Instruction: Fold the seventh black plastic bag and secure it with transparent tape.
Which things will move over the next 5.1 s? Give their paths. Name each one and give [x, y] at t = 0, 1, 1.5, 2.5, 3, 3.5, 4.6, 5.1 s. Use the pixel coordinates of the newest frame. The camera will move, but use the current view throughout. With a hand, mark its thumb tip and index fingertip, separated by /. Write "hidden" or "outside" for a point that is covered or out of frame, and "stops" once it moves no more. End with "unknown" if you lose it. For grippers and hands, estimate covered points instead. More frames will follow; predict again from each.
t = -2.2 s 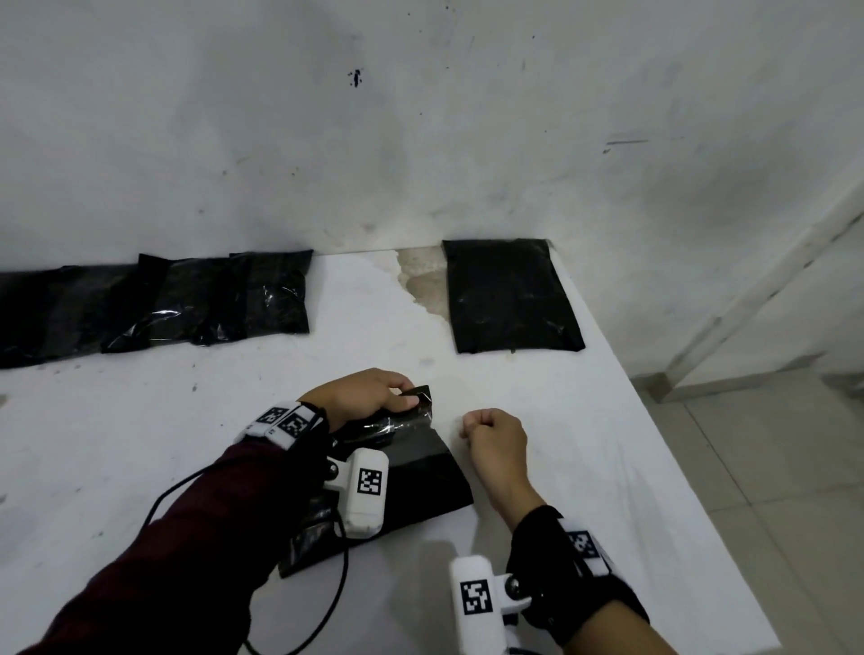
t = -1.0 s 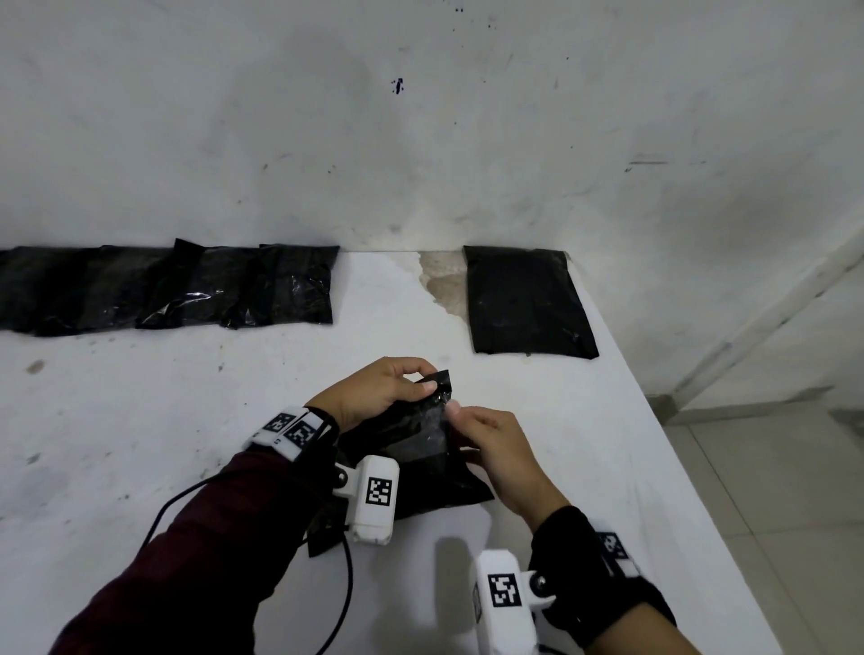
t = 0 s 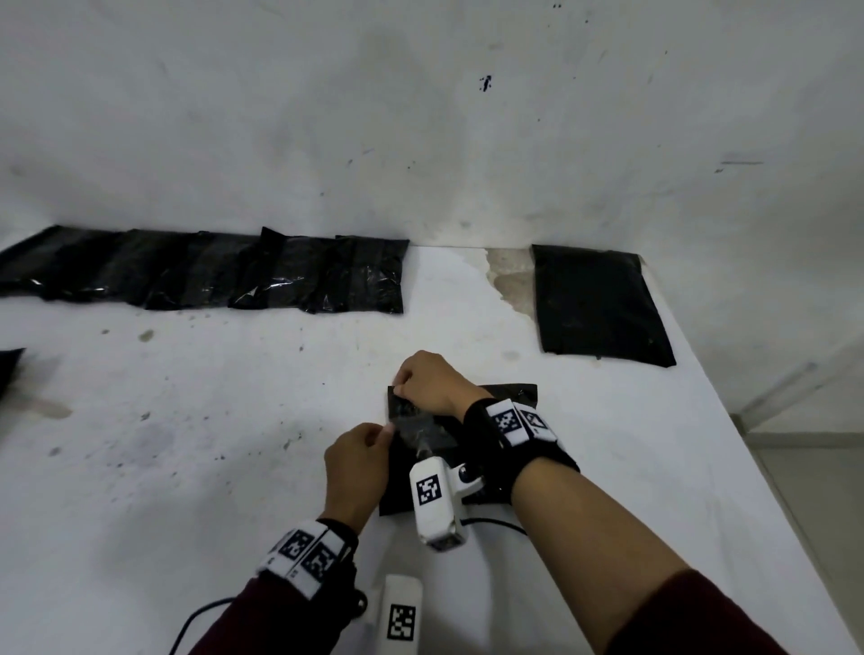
small folded black plastic bag: [448, 446] [452, 434] [448, 440] [446, 449] [451, 443] [454, 443] [454, 449] [468, 453]
transparent tape strip: [424, 431] hidden hidden [445, 431] [448, 420] [452, 418] [460, 412] [480, 441]
left hand: [386, 421]/[390, 450] [442, 412]/[432, 374] [442, 425]/[427, 384] [417, 412]/[412, 383] [381, 412]/[355, 386] [440, 439]/[420, 407] [441, 433]/[406, 399] [418, 432]/[385, 410]
right hand: [403, 387]/[401, 395] [456, 403]/[465, 373] [450, 415]/[467, 390] [474, 412]/[473, 390] [507, 441]/[506, 434] [484, 440]/[491, 406] [462, 413]/[484, 376] [531, 445]/[513, 424]

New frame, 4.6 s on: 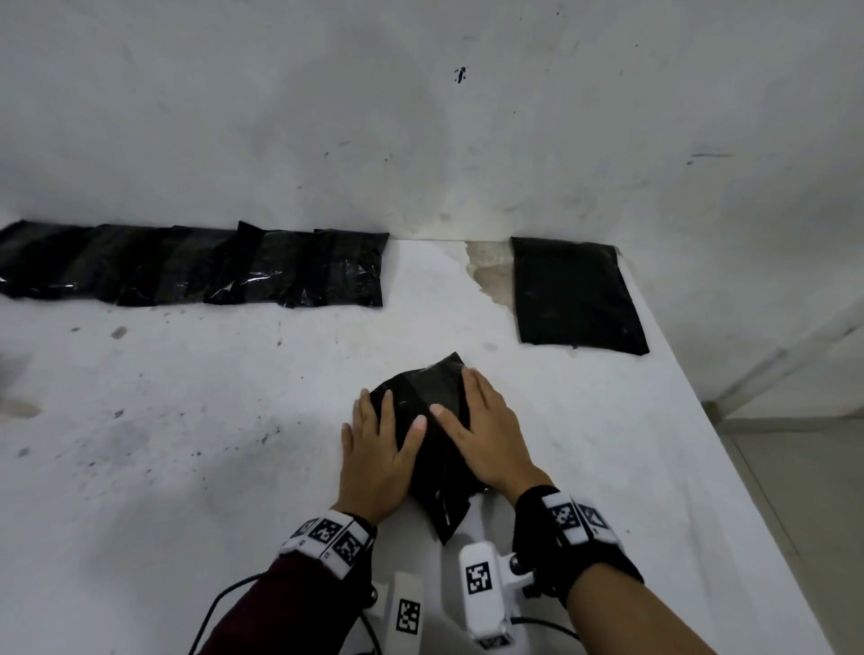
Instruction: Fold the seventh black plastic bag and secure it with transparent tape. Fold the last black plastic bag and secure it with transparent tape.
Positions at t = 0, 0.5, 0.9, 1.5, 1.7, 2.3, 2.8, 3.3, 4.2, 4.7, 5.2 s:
small folded black plastic bag: [432, 439] [445, 442] [448, 402] [434, 262] [431, 264] stops
large black plastic bag: [575, 294] [575, 294] [575, 294] [575, 294] [575, 294] [576, 293] [586, 288] [585, 274] [497, 444] [499, 448] [495, 466]
transparent tape strip: [437, 402] [458, 430] [450, 390] [437, 262] stops
left hand: [418, 423]/[385, 391] [395, 422]/[363, 402] [437, 410]/[435, 419] [430, 285]/[404, 265] [418, 296]/[398, 265] [524, 314]/[503, 318] [532, 312]/[537, 313] [512, 208]/[522, 204] [407, 503]/[402, 508] [471, 524]/[431, 454] [462, 526]/[425, 455]
right hand: [439, 403]/[462, 367] [508, 433]/[490, 414] [478, 430]/[478, 394] [461, 286]/[462, 262] [454, 301]/[454, 268] [627, 329]/[648, 327] [653, 320]/[649, 324] [693, 215]/[688, 216] [589, 496]/[590, 514] [558, 512]/[546, 452] [549, 511]/[556, 450]

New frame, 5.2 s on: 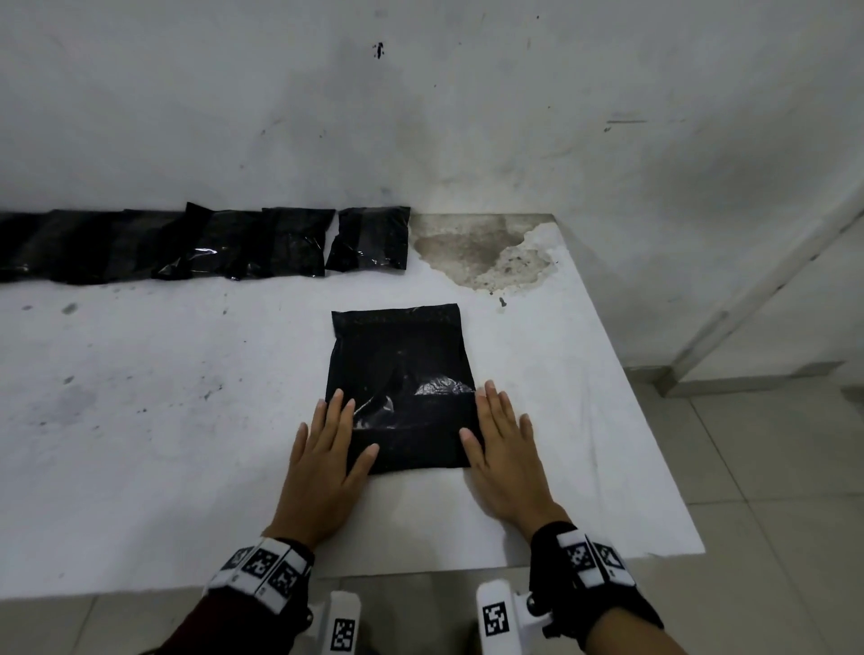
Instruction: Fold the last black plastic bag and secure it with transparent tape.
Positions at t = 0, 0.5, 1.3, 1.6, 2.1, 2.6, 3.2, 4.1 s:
large black plastic bag: [402, 388] [402, 388] [402, 388] [391, 397] [390, 388] [386, 388] [386, 352] [384, 338]
left hand: [375, 451]/[351, 398] [347, 459]/[335, 412] [306, 431]/[317, 411] [306, 428]/[323, 432] [314, 429]/[326, 429] [319, 435]/[330, 426] [313, 369]/[313, 391] [350, 346]/[335, 341]
right hand: [454, 435]/[472, 390] [474, 450]/[471, 406] [493, 411]/[480, 403] [484, 415]/[464, 406] [469, 410]/[462, 409] [467, 408]/[467, 408] [470, 379]/[470, 396] [461, 345]/[467, 365]

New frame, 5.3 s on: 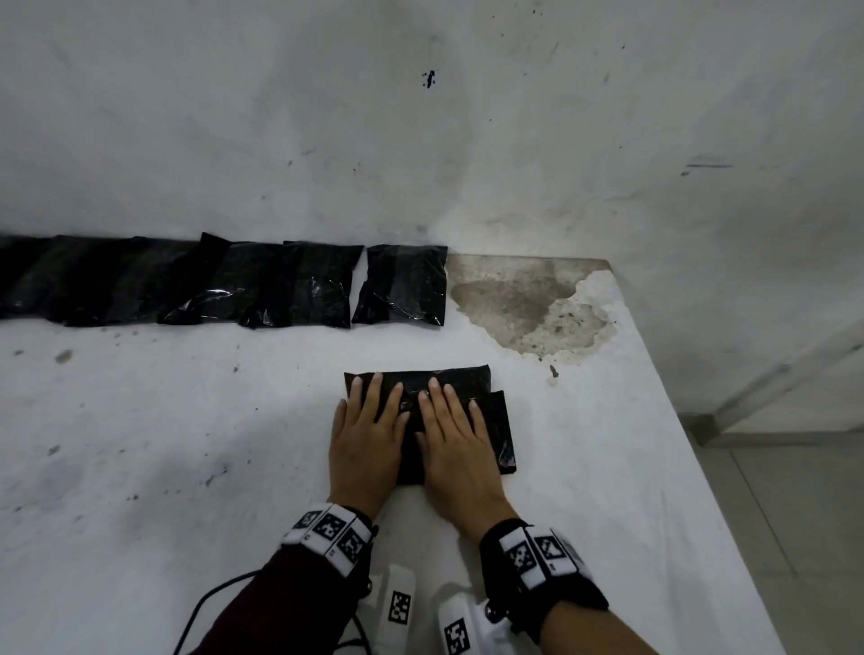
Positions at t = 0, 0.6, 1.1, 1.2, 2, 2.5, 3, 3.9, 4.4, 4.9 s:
large black plastic bag: [421, 423] [422, 420] [420, 408] [414, 401] stops
transparent tape strip: hidden hidden hidden hidden [659, 562] [657, 554] [661, 553] [831, 614] [794, 472] [545, 410]
left hand: [407, 419]/[400, 401] [403, 426]/[401, 384] [393, 406]/[365, 373] [386, 408]/[351, 368] [612, 599]/[556, 491] [619, 597]/[559, 488] [596, 578]/[554, 488] [755, 652]/outside [739, 577]/[732, 537] [418, 490]/[434, 493]
right hand: [419, 428]/[420, 415] [423, 430]/[488, 376] [504, 407]/[525, 385] [545, 416]/[556, 398] [679, 488]/[655, 462] [656, 460]/[652, 461] [671, 481]/[658, 482] [860, 514]/[862, 543] outside [694, 300]/[684, 321]

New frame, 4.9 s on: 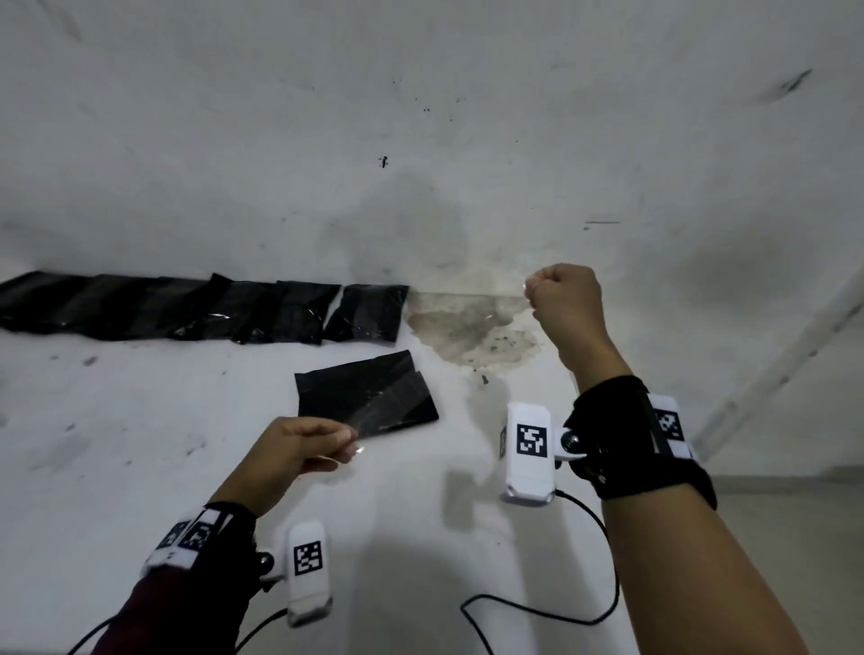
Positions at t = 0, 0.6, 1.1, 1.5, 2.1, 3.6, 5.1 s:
large black plastic bag: [365, 397] [365, 397] [365, 397] [365, 397] [382, 397] [389, 394] [354, 415]
transparent tape strip: [432, 371] [364, 366] [361, 393] [360, 394] [404, 395] [394, 380] [340, 410]
left hand: [341, 434]/[352, 436] [285, 396]/[285, 400] [283, 395]/[287, 408] [291, 394]/[288, 411] [407, 362]/[400, 348] [404, 348]/[398, 331] [323, 392]/[320, 412]
right hand: [528, 292]/[527, 308] [458, 355]/[459, 351] [458, 370]/[467, 376] [445, 394]/[443, 388] [457, 381]/[464, 380] [399, 373]/[399, 384] [337, 354]/[344, 346]

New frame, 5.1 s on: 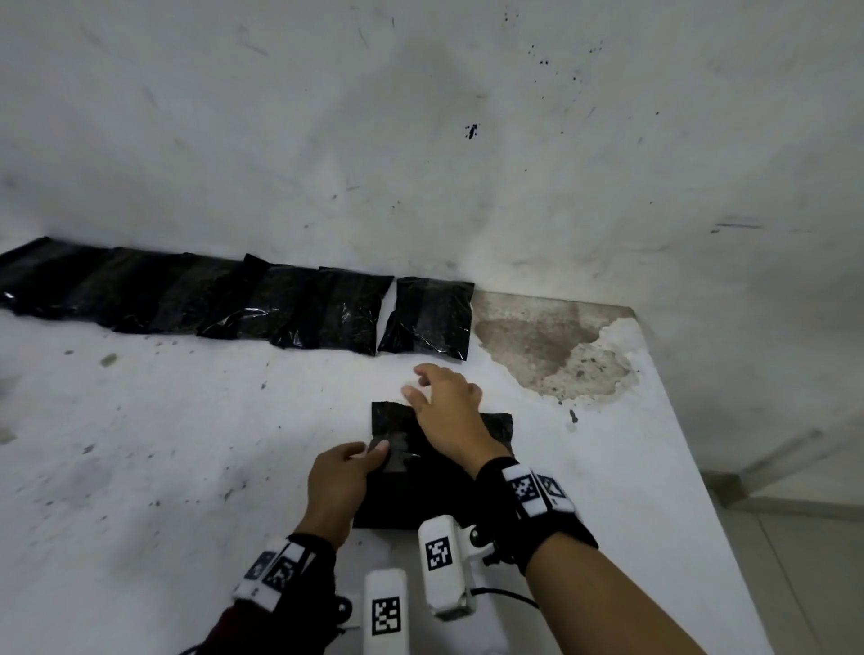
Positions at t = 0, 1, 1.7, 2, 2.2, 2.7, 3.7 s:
transparent tape strip: [409, 455] [434, 455] [410, 425] [411, 427] [416, 438] [427, 467] [426, 467]
left hand: [391, 435]/[382, 451] [431, 463]/[409, 408] [416, 466]/[393, 430] [412, 448]/[395, 404] [410, 444]/[396, 405] [413, 444]/[388, 419] [420, 487]/[370, 455]
right hand: [407, 385]/[412, 370] [433, 456]/[465, 409] [419, 462]/[424, 432] [417, 433]/[415, 399] [416, 438]/[403, 400] [440, 430]/[441, 397] [460, 469]/[465, 436]

